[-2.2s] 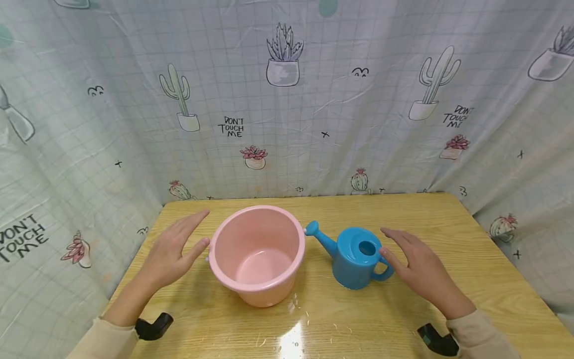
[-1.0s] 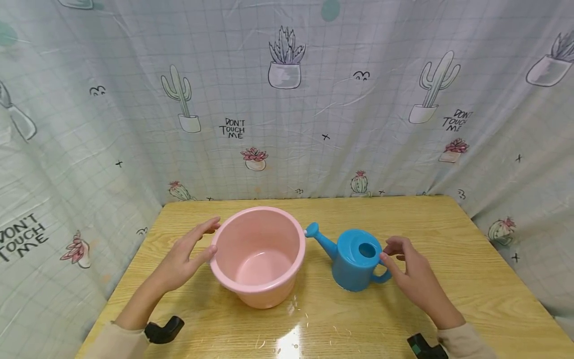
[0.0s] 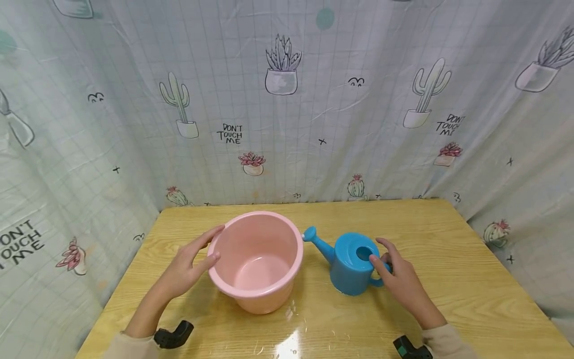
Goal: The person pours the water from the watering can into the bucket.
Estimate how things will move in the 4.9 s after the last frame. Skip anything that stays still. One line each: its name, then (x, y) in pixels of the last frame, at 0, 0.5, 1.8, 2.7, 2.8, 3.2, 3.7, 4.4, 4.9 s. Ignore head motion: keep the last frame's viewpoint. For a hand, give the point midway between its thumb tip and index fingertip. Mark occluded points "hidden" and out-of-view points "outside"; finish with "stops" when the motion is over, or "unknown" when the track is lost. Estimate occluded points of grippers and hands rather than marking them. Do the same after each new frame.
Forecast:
blue watering can: (353, 263) (353, 264) (351, 262) (358, 249) (359, 247) (362, 244) (357, 243) stops
pink plastic bucket: (256, 261) (256, 261) (255, 260) (260, 256) (261, 255) stops
right hand: (371, 248) (371, 248) (372, 247) (381, 233) (382, 230) (384, 226) (380, 224) (374, 222) (372, 229)

